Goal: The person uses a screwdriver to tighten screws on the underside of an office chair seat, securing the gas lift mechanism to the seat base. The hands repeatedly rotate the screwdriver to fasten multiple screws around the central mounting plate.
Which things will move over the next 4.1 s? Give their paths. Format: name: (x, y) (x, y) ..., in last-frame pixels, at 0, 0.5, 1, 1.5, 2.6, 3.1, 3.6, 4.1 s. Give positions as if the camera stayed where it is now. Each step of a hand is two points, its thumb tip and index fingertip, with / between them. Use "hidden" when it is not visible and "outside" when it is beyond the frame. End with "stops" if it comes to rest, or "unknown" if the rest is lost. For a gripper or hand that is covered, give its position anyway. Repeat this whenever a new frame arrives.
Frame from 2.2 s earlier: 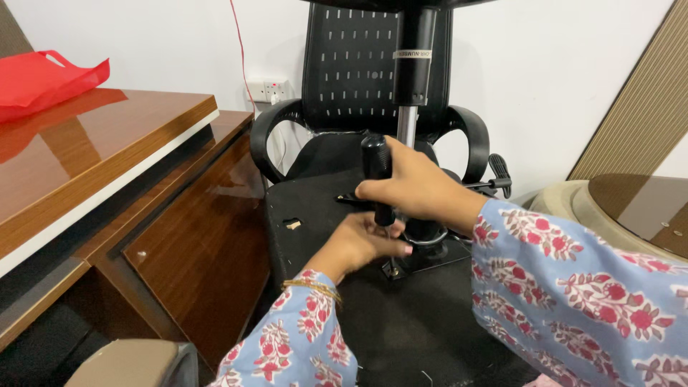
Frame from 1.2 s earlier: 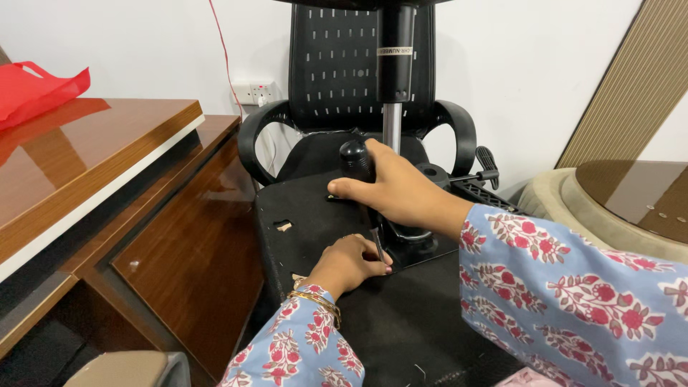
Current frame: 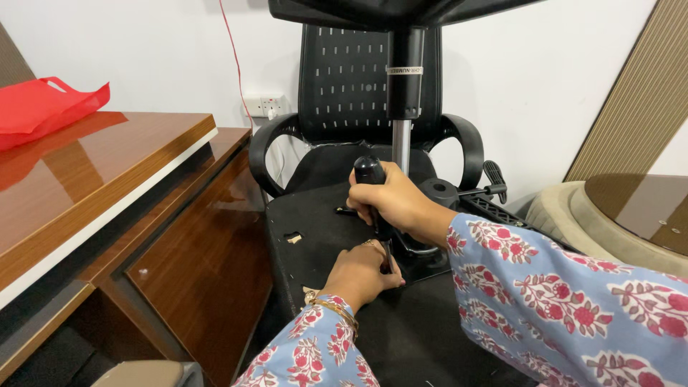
black-handled screwdriver: (377, 210) (376, 208) (374, 210) (397, 206) (488, 254) (487, 252) (487, 252) (490, 243)
right hand: (350, 195)/(356, 193) (351, 198)/(371, 188) (356, 200)/(369, 193) (378, 182)/(390, 172) (503, 221)/(498, 232) (499, 221)/(493, 232) (499, 222)/(495, 233) (507, 213)/(508, 220)

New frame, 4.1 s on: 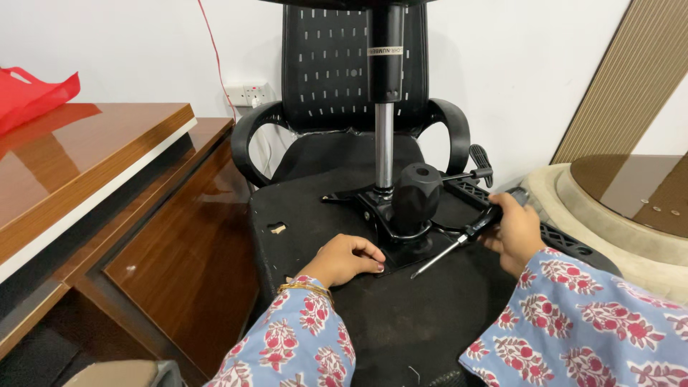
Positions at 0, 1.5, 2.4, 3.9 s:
black-handled screwdriver: (476, 228) (375, 196) (361, 196) (369, 198)
left hand: (379, 268)/(380, 260) (369, 265)/(375, 258) (361, 241)/(367, 227) (396, 213)/(371, 223)
right hand: (493, 198)/(494, 204) (360, 174)/(380, 150) (345, 190)/(359, 161) (354, 181)/(356, 183)

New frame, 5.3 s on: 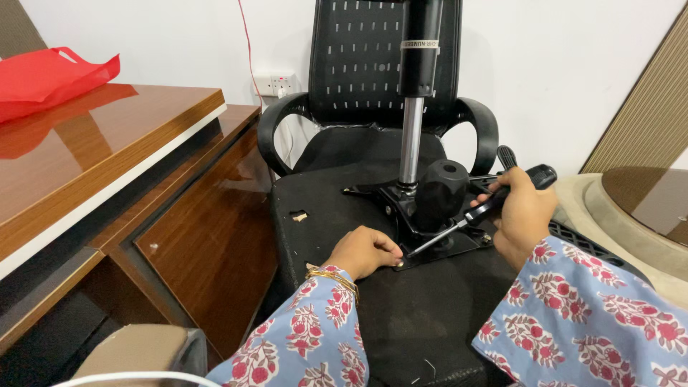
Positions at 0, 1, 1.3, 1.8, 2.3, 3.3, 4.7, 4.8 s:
black-handled screwdriver: (486, 207) (479, 213) (445, 191) (383, 189) (384, 184) (400, 180) stops
left hand: (398, 260)/(397, 256) (397, 258)/(396, 253) (391, 255)/(397, 252) (392, 227)/(394, 216) (388, 205)/(387, 198) (406, 204)/(405, 194) (398, 188)/(397, 186) (401, 192)/(399, 185)
right hand: (503, 176)/(502, 182) (494, 183)/(495, 187) (444, 150)/(452, 157) (357, 177)/(366, 165) (362, 170)/(372, 153) (387, 165)/(392, 160) (381, 159)/(390, 151) (383, 158)/(391, 151)

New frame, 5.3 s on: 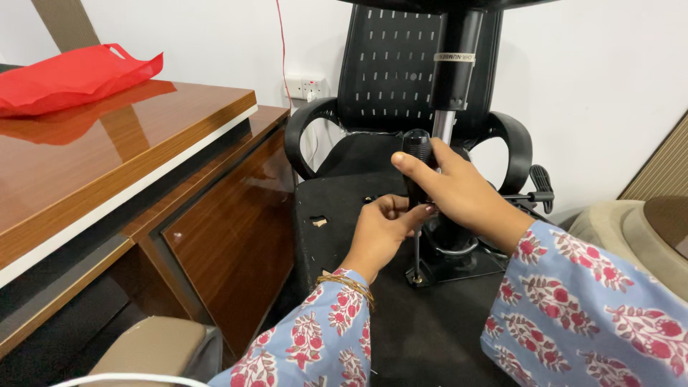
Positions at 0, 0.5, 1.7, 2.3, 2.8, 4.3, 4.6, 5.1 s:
black-handled screwdriver: (417, 195) (414, 197) (418, 205) (424, 208) (428, 207) (383, 227) (397, 218) (417, 209)
left hand: (430, 206)/(422, 209) (432, 211)/(417, 216) (432, 228)/(430, 225) (440, 226)/(433, 242) (426, 283)/(422, 263) (433, 281)/(418, 280) (430, 289)/(418, 283) (453, 244)/(438, 242)
right hand: (402, 164)/(417, 169) (396, 184)/(420, 165) (396, 167)/(408, 159) (409, 175)/(410, 170) (410, 159)/(421, 160) (350, 213)/(354, 188) (368, 194)/(376, 174) (400, 171)/(416, 158)

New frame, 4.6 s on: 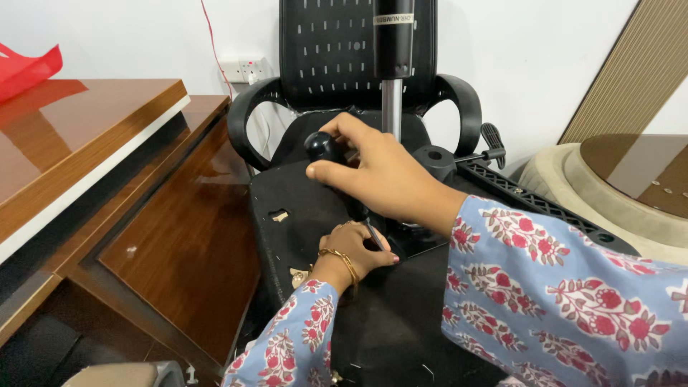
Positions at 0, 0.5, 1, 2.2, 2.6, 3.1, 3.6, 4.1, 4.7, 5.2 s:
black-handled screwdriver: (349, 196) (372, 183) (369, 187) (384, 177) (386, 180) (388, 173) (396, 172) (376, 178) (372, 192) (379, 179)
left hand: (397, 262)/(385, 257) (413, 214)/(399, 213) (400, 186)/(397, 211) (398, 200)/(405, 192) (395, 256)/(391, 242) (389, 252)/(391, 241) (391, 252)/(391, 240) (393, 251)/(391, 242) stops
right hand: (313, 175)/(321, 151) (346, 144)/(362, 129) (338, 153)/(360, 138) (368, 142)/(361, 144) (360, 166)/(372, 145) (380, 158)/(383, 113) (375, 147)/(401, 119) (364, 171)/(360, 127) (338, 177)/(344, 165) (354, 158)/(364, 126)

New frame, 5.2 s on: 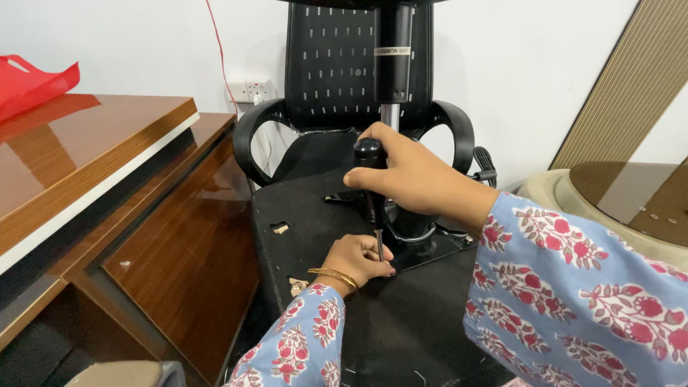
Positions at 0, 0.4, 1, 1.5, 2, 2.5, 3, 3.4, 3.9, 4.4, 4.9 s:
black-handled screwdriver: (375, 200) (371, 197) (320, 208) (358, 203) (367, 202) (364, 201) (382, 202) (380, 205) (374, 204) (370, 207) (388, 197)
left hand: (392, 270)/(387, 262) (393, 270)/(387, 260) (395, 268)/(392, 247) (393, 270)/(388, 259) (393, 271)/(386, 261) (393, 272)/(387, 261) (391, 277)/(390, 266) (389, 276)/(389, 264) (392, 275)/(389, 267) (395, 272)/(391, 265) (392, 275)/(385, 264)
right hand: (352, 180)/(361, 150) (358, 175)/(360, 143) (303, 216)/(300, 192) (327, 188)/(338, 154) (336, 191)/(351, 151) (351, 182)/(345, 145) (375, 168)/(367, 144) (351, 156)/(363, 175) (348, 153)/(363, 165) (354, 150)/(341, 174) (376, 131)/(371, 166)

